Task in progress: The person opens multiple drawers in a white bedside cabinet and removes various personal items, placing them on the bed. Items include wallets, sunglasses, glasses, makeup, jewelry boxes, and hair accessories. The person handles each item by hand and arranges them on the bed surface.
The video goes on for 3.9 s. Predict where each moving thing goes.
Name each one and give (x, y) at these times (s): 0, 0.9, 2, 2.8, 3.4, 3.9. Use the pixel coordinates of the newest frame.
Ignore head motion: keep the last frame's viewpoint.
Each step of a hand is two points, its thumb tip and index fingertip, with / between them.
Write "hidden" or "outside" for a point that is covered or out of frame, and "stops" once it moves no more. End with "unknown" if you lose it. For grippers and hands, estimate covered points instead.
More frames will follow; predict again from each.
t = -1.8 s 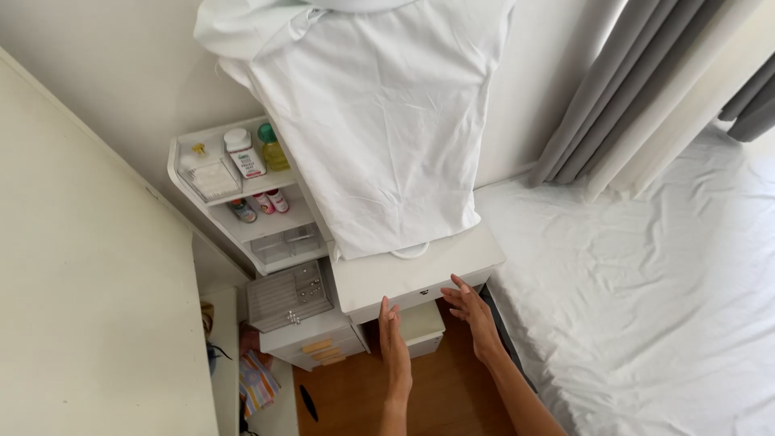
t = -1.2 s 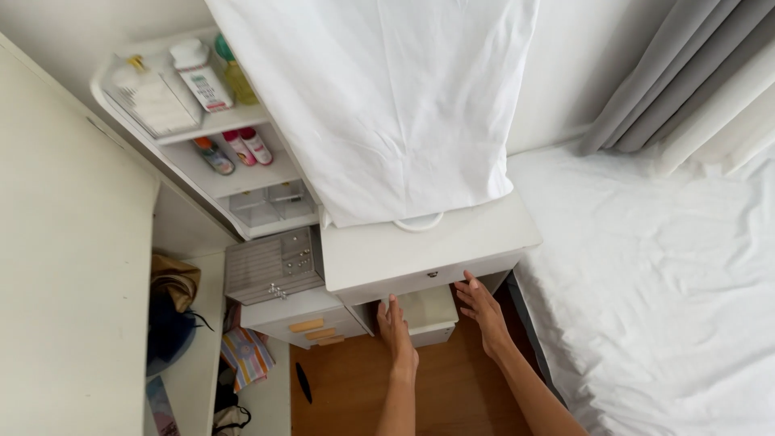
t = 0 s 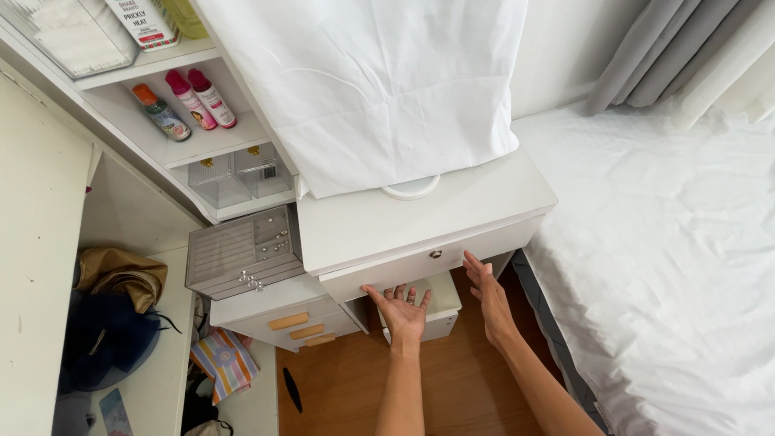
wide white drawer with lock: (434, 258) (455, 327) (450, 341) (448, 348) stops
blue and white floral wallet: hidden (502, 282) (502, 282) (489, 292) (486, 293) (527, 296)
left hand: (361, 285)/(391, 285) (369, 360)/(400, 336) (416, 356)/(419, 350) (421, 322)/(411, 318) (422, 316)/(396, 304) (461, 299)/(448, 283)
right hand: (490, 261)/(465, 252) (438, 341)/(443, 321) (441, 354)/(440, 337) (481, 302)/(531, 262) (491, 281)/(514, 274) (554, 277)/(568, 283)

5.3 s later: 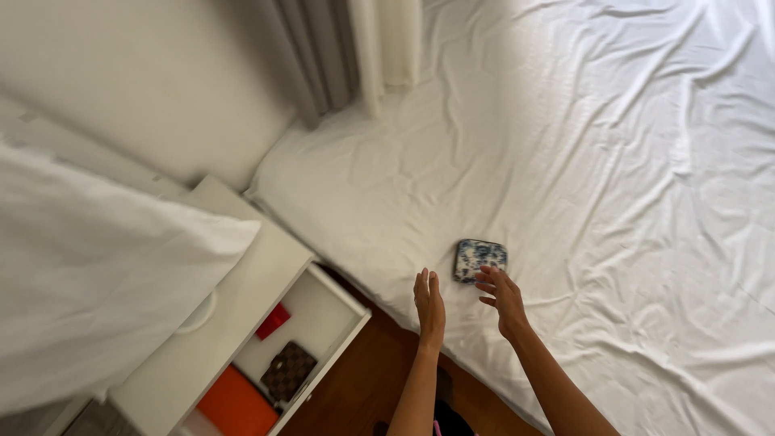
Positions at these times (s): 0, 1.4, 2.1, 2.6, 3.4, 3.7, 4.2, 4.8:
brown checkered wallet: (288, 371) (285, 368) (309, 353) (306, 337) (423, 291) (443, 269) (439, 224) (436, 223)
orange zipper pouch: (237, 407) (239, 402) (273, 377) (260, 379) (375, 312) (384, 271) (383, 234) (382, 234)
left hand: (433, 270)/(425, 269) (230, 410)/(203, 424) (254, 399)/(240, 408) (220, 412)/(219, 403) (357, 343)/(358, 333) (380, 297)/(360, 278) (375, 249)/(352, 237) (344, 267)/(332, 257)
right hand: (494, 266)/(482, 268) (240, 379)/(258, 354) (277, 359)/(289, 337) (273, 347)/(284, 337) (421, 291)/(427, 291) (445, 257)/(453, 258) (436, 207)/(450, 194) (397, 232)/(396, 227)

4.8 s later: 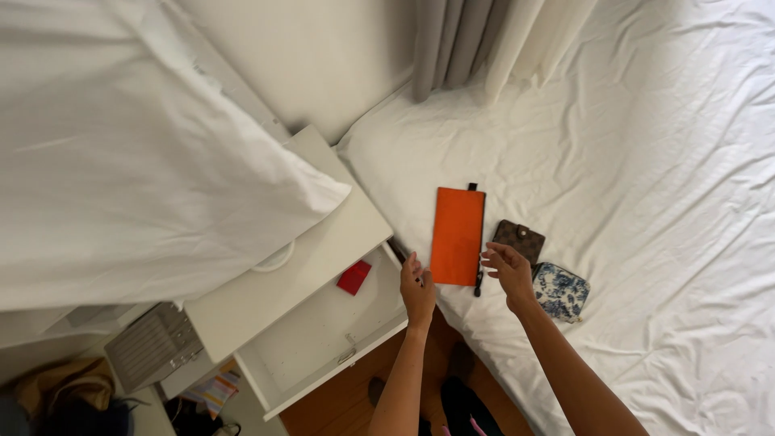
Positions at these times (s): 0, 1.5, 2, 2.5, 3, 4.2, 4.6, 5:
wide white drawer with lock: (348, 358) (348, 358) (348, 358) (348, 358) (348, 358) (348, 358) (347, 354) (329, 328)
small red box: (354, 277) (348, 305) (380, 300) (503, 306) (507, 282) stops
left hand: (425, 270)/(413, 254) (297, 335)/(290, 321) (342, 310)/(346, 297) (462, 300)/(464, 287) (510, 294)/(504, 287) (350, 377)/(323, 357) (326, 379)/(328, 374) (305, 356)/(305, 352)
right hand: (491, 251)/(488, 244) (335, 326)/(333, 300) (367, 326)/(370, 293) (494, 325)/(518, 308) (517, 309)/(539, 293) (396, 348)/(404, 312) (372, 364)/(370, 344) (349, 370)/(352, 337)

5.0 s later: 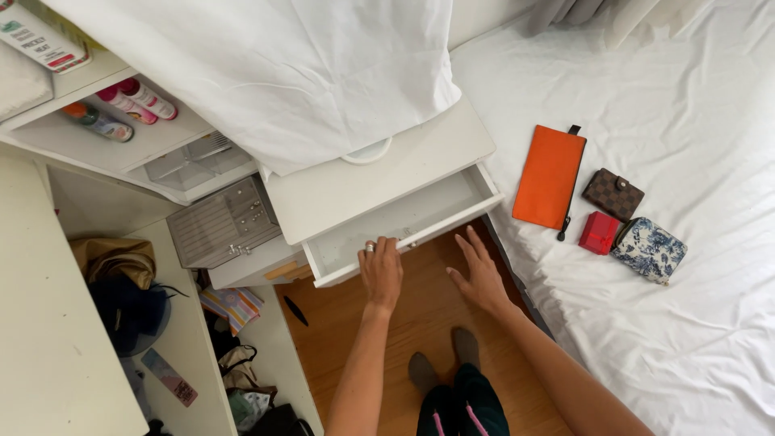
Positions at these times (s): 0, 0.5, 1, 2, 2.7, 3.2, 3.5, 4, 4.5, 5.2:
wide white drawer with lock: (409, 241) (396, 212) (391, 203) (392, 211) stops
small white drawer with wooden handle: (280, 269) (280, 269) (280, 269) (280, 269) (280, 269) (280, 269) (279, 270) (299, 320) stops
left hand: (395, 253)/(397, 248) (378, 220)/(367, 187) (371, 210)/(371, 172) (385, 238)/(380, 220) (368, 283)/(351, 262) (300, 325)/(292, 310) (272, 290)/(275, 280) (281, 338)/(293, 330) (290, 339)/(279, 352) (278, 298)/(254, 292)
right hand: (448, 270)/(457, 236) (413, 237)/(427, 199) (419, 239)/(427, 200) (428, 233)/(426, 204) (405, 266)/(401, 235) (344, 313)/(335, 292) (322, 314)/(315, 292) (303, 322)/(301, 311) (316, 326)/(319, 316) (287, 312)/(285, 297)

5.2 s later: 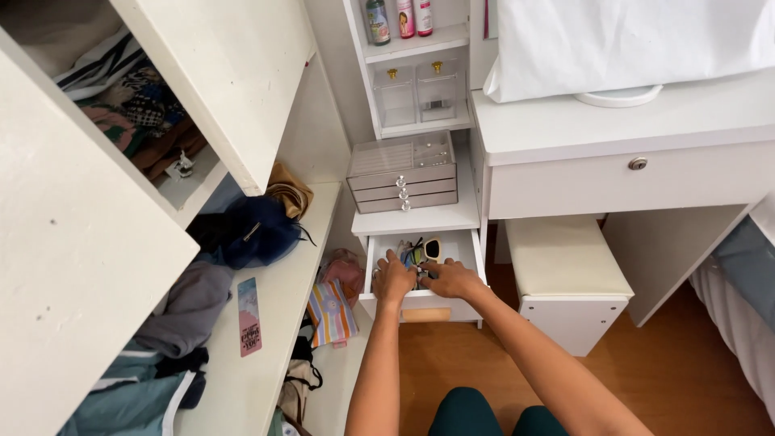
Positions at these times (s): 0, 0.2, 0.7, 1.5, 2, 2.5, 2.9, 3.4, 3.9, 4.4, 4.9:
cream-framed sunglasses: (431, 257) (430, 261) (431, 258) (428, 262) (434, 263) (445, 263) (503, 258) outside outside outside hidden
clear pink-framed glasses: (399, 258) (400, 256) (403, 257) (395, 258) (388, 257) (390, 265) (432, 257) (690, 278) outside outside outside
left hand: (413, 267)/(389, 252) (411, 272)/(392, 265) (414, 271)/(405, 276) (399, 268)/(386, 262) (393, 271)/(376, 258) (389, 265)/(389, 257) (422, 265)/(424, 248) (686, 291)/(720, 274) outside outside (508, 243)/(505, 226)
right hand: (421, 279)/(422, 268) (424, 277)/(436, 273) (423, 284)/(427, 281) (419, 287)/(425, 284) (425, 264)/(434, 272) (431, 272)/(437, 269) (494, 277)/(493, 262) outside outside outside (589, 254)/(600, 225)

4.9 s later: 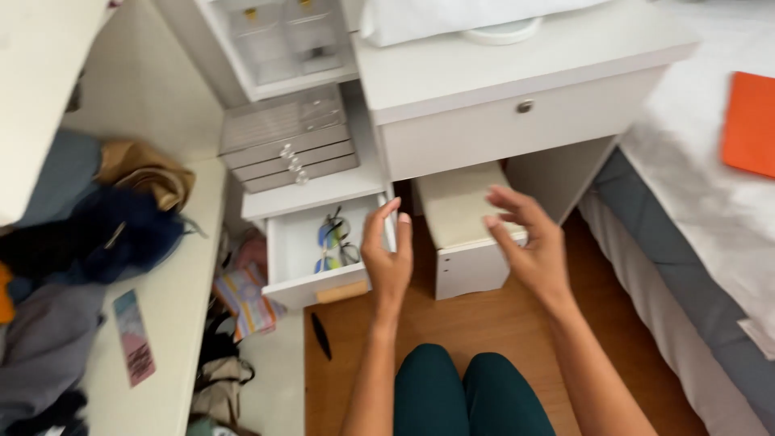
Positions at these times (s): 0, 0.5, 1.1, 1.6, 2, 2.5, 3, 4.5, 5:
blue-yellow tinted sunglasses: (327, 247) (327, 247) (328, 242) (325, 240) (465, 200) outside outside hidden hidden
black-framed glasses: (343, 239) (343, 239) (343, 237) (347, 232) (539, 217) outside outside hidden hidden
left hand: (405, 217)/(400, 199) (320, 250)/(313, 245) (315, 258)/(311, 259) (298, 249)/(302, 240) (458, 215)/(460, 189) outside outside (543, 261)/(523, 223) (325, 300)/(287, 275)
right hand: (485, 220)/(493, 187) (343, 259)/(342, 255) (339, 262)/(343, 257) (346, 237)/(354, 245) (563, 224)/(566, 228) outside outside (670, 251)/(677, 218) (363, 291)/(361, 263)

